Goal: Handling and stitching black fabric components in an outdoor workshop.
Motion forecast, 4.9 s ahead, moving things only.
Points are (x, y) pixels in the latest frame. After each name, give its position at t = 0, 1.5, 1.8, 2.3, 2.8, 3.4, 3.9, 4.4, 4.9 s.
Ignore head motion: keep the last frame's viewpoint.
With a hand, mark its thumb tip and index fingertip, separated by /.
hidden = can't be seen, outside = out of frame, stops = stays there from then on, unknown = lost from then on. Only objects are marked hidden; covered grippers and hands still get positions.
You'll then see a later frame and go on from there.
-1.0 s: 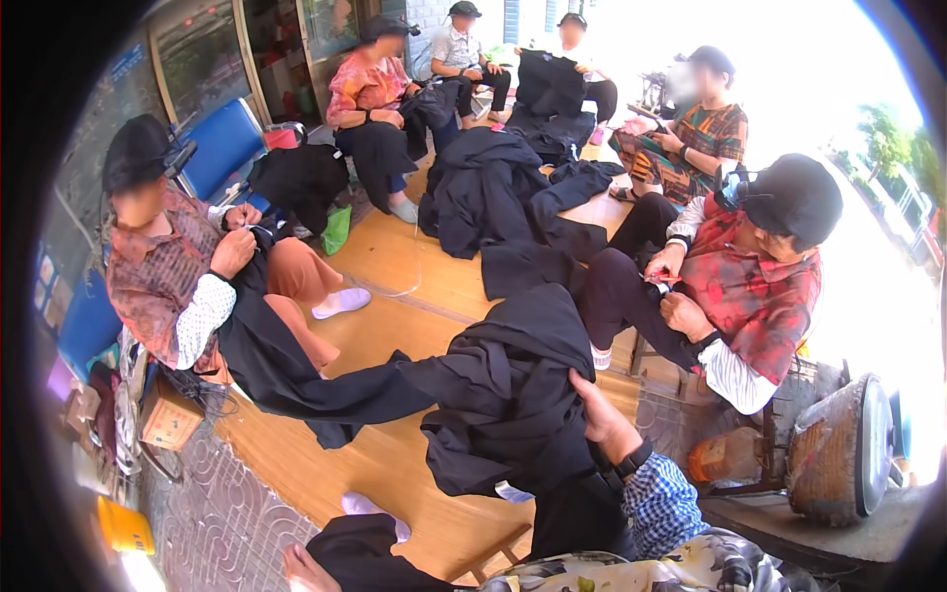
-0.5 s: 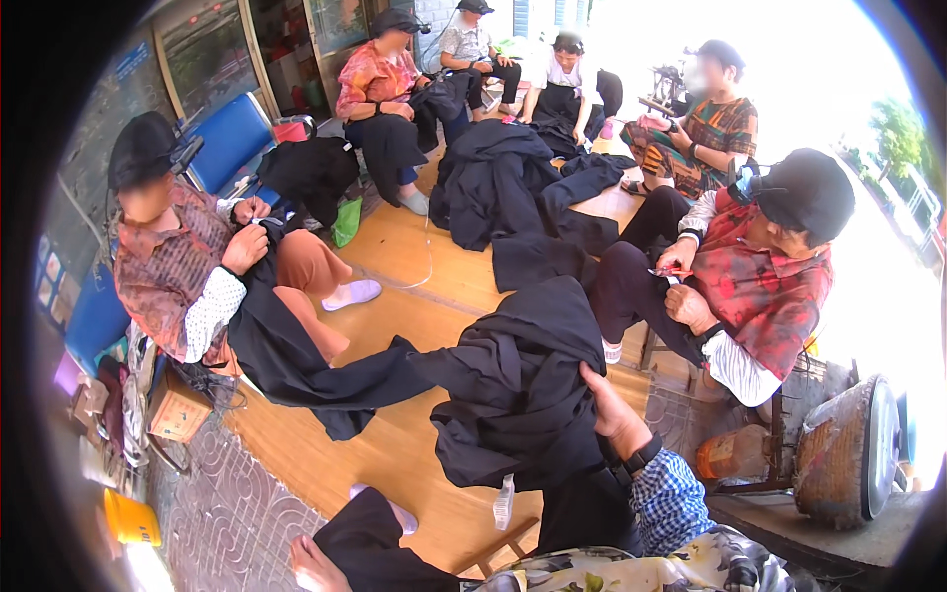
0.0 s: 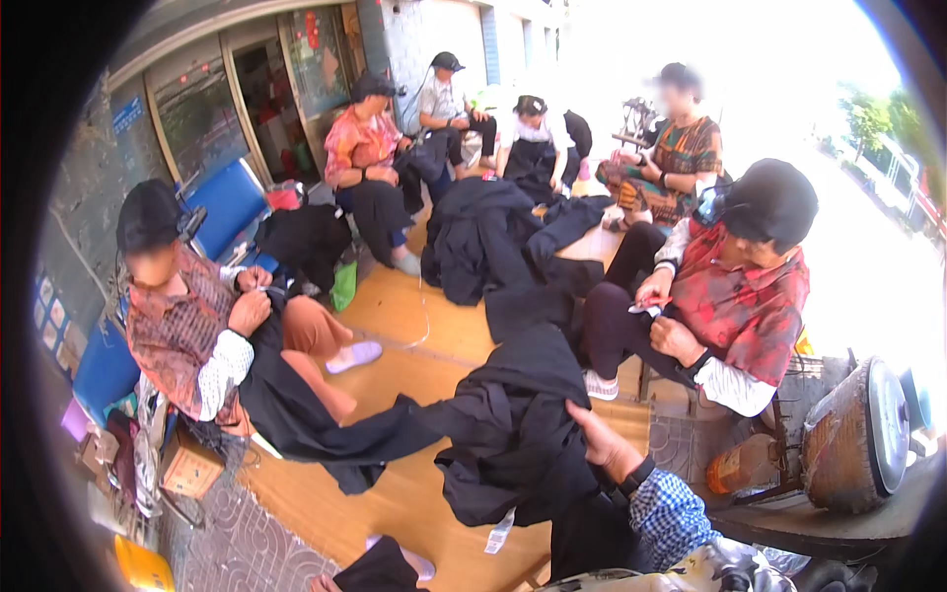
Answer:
bundle of black fabric garments: (513, 426) (525, 435) (523, 444) (532, 436) (536, 433) (531, 431) (528, 429) (524, 437) (532, 434)
left hand: (327, 574)/(321, 575) (349, 565)/(344, 567) (351, 565)/(344, 567) (351, 564)/(340, 564) (341, 567)/(336, 568) (344, 562)/(336, 564) (351, 564)/(336, 560) (347, 565)/(338, 566) (343, 568)/(341, 571)
right hand: (567, 397)/(544, 402) (585, 401)/(564, 411) (569, 417)/(550, 417) (581, 409)/(560, 409) (588, 403)/(565, 406) (581, 409)/(561, 406) (581, 409)/(560, 408) (577, 414)/(557, 411) (584, 411)/(563, 412)

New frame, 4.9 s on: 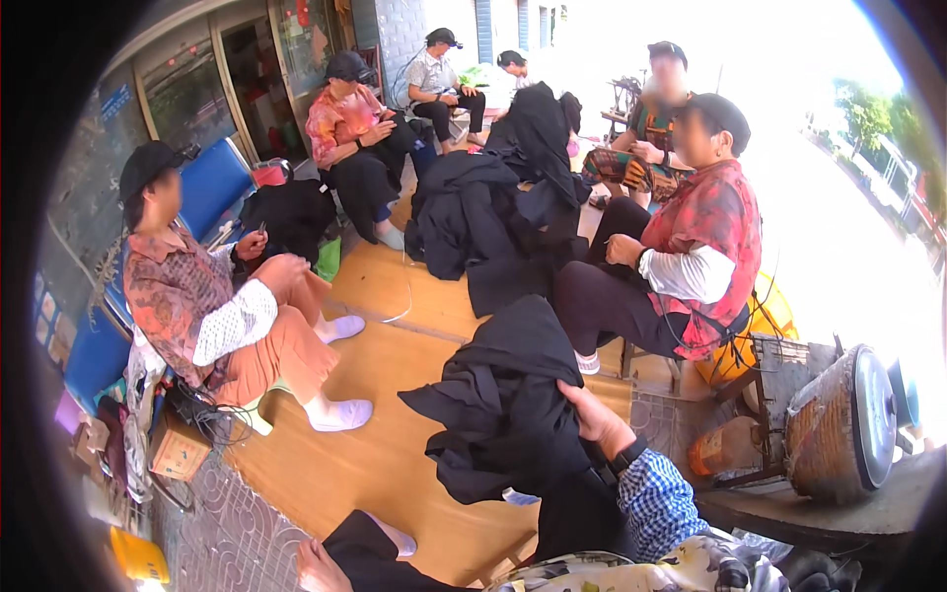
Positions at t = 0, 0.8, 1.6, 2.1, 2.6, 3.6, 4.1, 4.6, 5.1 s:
bundle of black fabric garments: (506, 400) (464, 421) (410, 468) (375, 417) (393, 483) (445, 495) (453, 487) (422, 436) (408, 464)
left hand: (316, 538)/(315, 541) (318, 540)/(315, 544) (313, 553)/(313, 555) (318, 550)/(319, 552) (323, 557)/(319, 552) (323, 545)/(323, 549) (332, 548)/(329, 549) (321, 541)/(320, 542) (319, 541)/(319, 543)
right hand: (560, 377)/(539, 378) (518, 365)/(504, 364) (423, 402)/(419, 421) (403, 376)/(412, 399) (419, 438)/(423, 458) (465, 462)/(464, 480) (486, 453)/(487, 466) (456, 403)/(458, 419) (434, 421)/(431, 445)

